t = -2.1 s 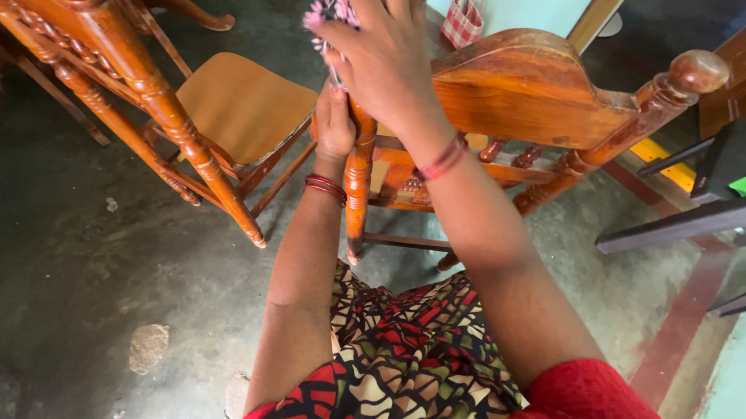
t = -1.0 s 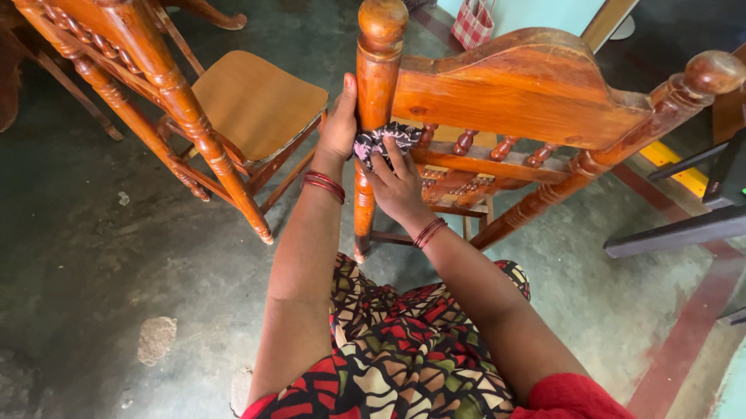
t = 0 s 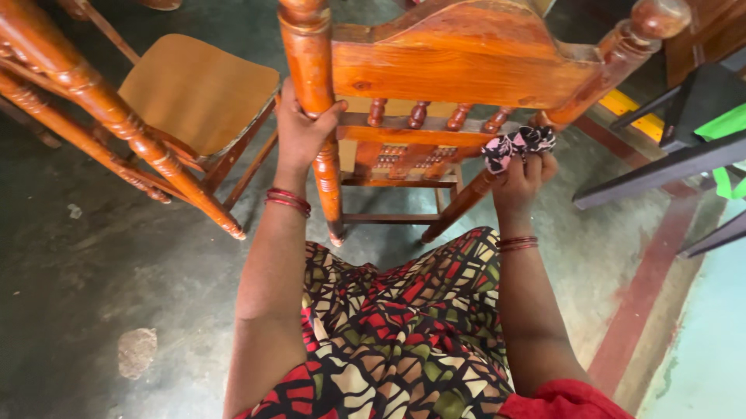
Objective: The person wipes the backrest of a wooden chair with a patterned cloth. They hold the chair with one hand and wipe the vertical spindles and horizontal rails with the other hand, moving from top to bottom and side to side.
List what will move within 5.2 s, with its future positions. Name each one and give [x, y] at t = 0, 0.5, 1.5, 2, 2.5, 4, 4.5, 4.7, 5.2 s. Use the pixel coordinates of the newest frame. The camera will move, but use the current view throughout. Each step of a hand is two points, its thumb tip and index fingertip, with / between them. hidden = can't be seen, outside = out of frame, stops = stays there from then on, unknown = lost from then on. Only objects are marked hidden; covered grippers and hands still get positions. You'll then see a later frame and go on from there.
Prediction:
pink and black patterned cloth: [518, 147] [529, 139] [484, 65] [343, 27] [360, 64] [438, 52] [431, 61] [419, 88] [441, 91]
wooden chair with spindle backrest: [408, 157] [412, 159] [385, 98] [379, 92] [381, 84] [380, 85] [378, 90] stops
left hand: [342, 106]/[318, 86] [342, 148]/[317, 118] [290, 7]/[270, 33] outside/[269, 22] outside/[266, 15] outside/[264, 18] [282, 2]/[262, 20] stops
right hand: [506, 159]/[506, 150] [509, 154]/[540, 127] [493, 23]/[509, 27] [361, 47]/[356, 17] [352, 98]/[340, 75] [395, 82]/[415, 52] [407, 86]/[412, 75] [414, 83]/[426, 79] [437, 110]/[438, 90]

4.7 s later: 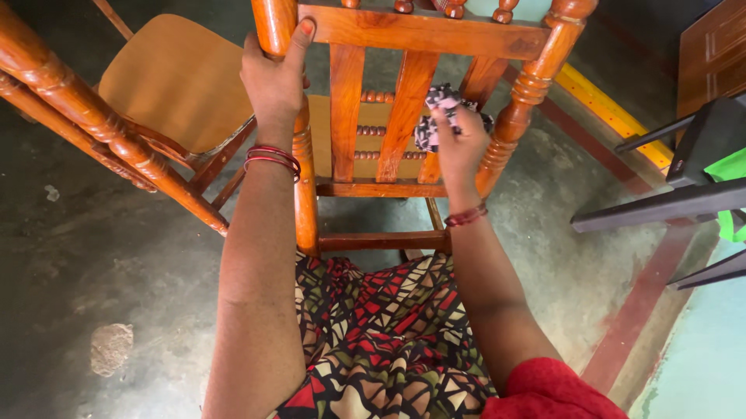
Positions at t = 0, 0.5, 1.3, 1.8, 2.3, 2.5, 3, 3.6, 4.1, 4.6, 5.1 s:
pink and black patterned cloth: [443, 114] [462, 115] [434, 129] [423, 142] [405, 152] [415, 150] [417, 159] [433, 125] [387, 148] [373, 178] [331, 138]
right hand: [438, 109]/[451, 106] [455, 133]/[460, 114] [419, 139]/[419, 117] [410, 157]/[415, 146] [401, 166]/[409, 157] [403, 167]/[414, 161] [408, 162]/[410, 146] [436, 155]/[433, 126] [382, 172]/[385, 157] [382, 188]/[376, 174] [330, 150]/[326, 134]

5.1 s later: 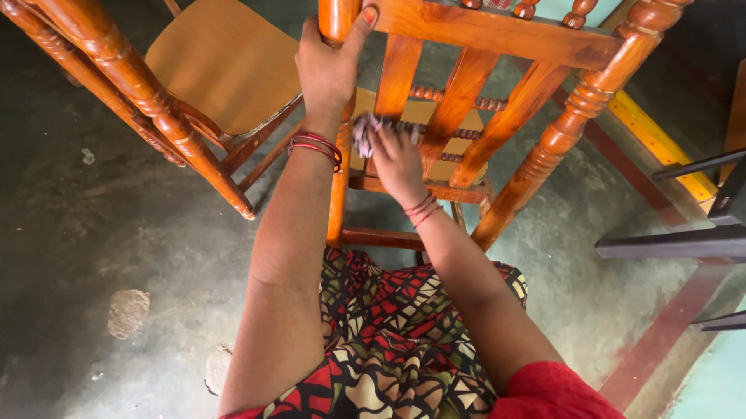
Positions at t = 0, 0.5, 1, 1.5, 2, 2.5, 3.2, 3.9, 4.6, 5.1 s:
pink and black patterned cloth: [375, 132] [389, 182] [381, 126] [353, 149] [353, 116] [350, 144] [346, 227] [512, 24] [637, 13] [581, 128]
wooden chair with spindle backrest: [446, 119] [446, 123] [448, 128] [439, 128] [444, 127] [443, 126] [453, 128] [459, 129] [470, 121] [469, 124]
left hand: [370, 15]/[343, 30] [372, 28]/[347, 32] [369, 40]/[359, 35] [364, 41]/[361, 39] [364, 48]/[366, 35] [365, 43]/[363, 37] [374, 55]/[348, 14] [408, 77]/[394, 16] [409, 69]/[401, 14] [408, 71]/[402, 15]
right hand: [372, 144]/[371, 127] [401, 197]/[390, 182] [383, 137]/[392, 116] [326, 181]/[320, 172] [319, 137]/[325, 112] [352, 133]/[355, 119] [358, 239]/[346, 217] [504, 73]/[519, 23] outside [539, 144]/[585, 116]

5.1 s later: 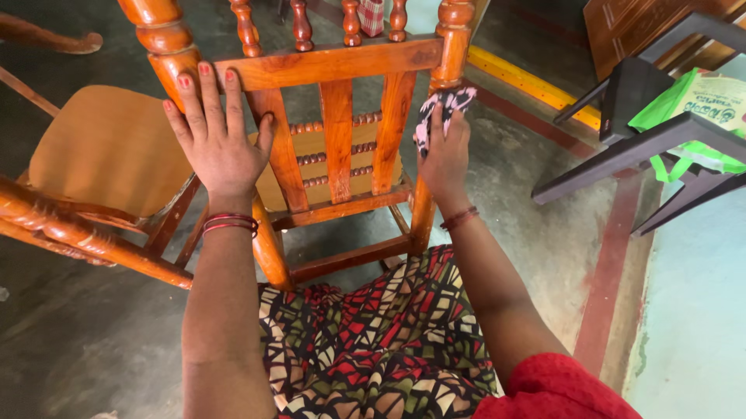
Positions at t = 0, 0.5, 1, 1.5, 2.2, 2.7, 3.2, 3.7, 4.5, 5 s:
pink and black patterned cloth: [441, 114] [451, 79] [432, 133] [452, 85] [438, 178] [425, 133] [456, 143] [438, 143] stops
right hand: [415, 138]/[438, 104] [430, 81]/[475, 60] [414, 158]/[408, 131] [452, 112]/[469, 90] [438, 189]/[447, 179] [408, 140]/[432, 113] [465, 118]/[448, 119] [408, 151]/[468, 121] [423, 124]/[456, 114] [422, 143]/[435, 127]

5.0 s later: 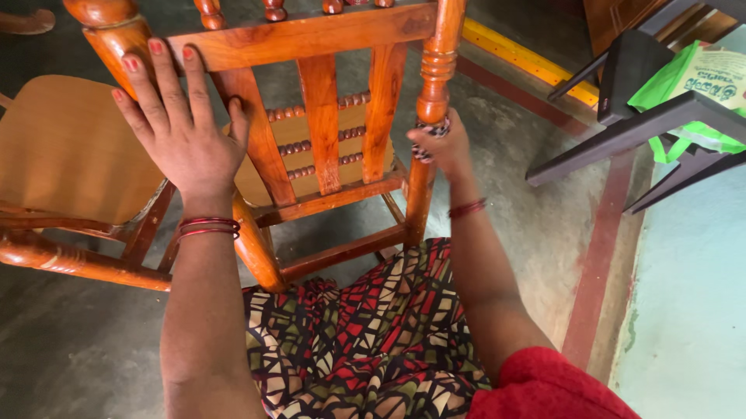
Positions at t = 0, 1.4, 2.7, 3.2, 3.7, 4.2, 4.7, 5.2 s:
pink and black patterned cloth: [428, 135] [429, 127] [326, 233] [337, 251] [327, 235] [317, 219] [307, 202] [350, 192]
wooden chair with spindle backrest: [323, 128] [325, 126] hidden hidden [307, 150] [301, 142] [305, 136] [307, 141]
right hand: [411, 133]/[424, 115] [406, 129]/[445, 104] [321, 249]/[329, 227] [341, 251]/[334, 234] [382, 231]/[383, 223] [258, 224]/[247, 209] [325, 211]/[316, 200] [361, 202]/[358, 188]

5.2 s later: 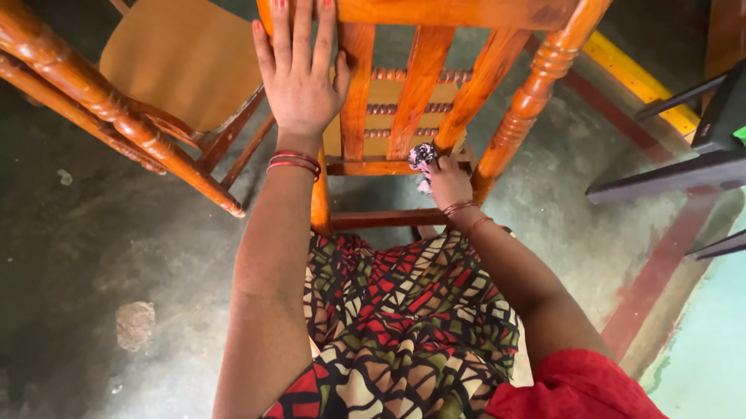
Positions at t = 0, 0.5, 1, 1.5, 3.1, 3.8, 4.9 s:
pink and black patterned cloth: [423, 162] [414, 69] [399, 142] outside hidden [593, 28] hidden
wooden chair with spindle backrest: [416, 95] [415, 93] [419, 86] [420, 89] [425, 98] [428, 113] [427, 113]
left hand: [331, 55]/[324, 3] [332, 52]/[322, 1] [336, 44]/outside [339, 45]/outside [350, 37]/outside [390, 45]/outside [377, 47]/outside
right hand: [431, 174]/[432, 160] [408, 92]/[407, 77] [397, 157]/[406, 140] [385, 16]/outside outside [617, 6]/outside unknown

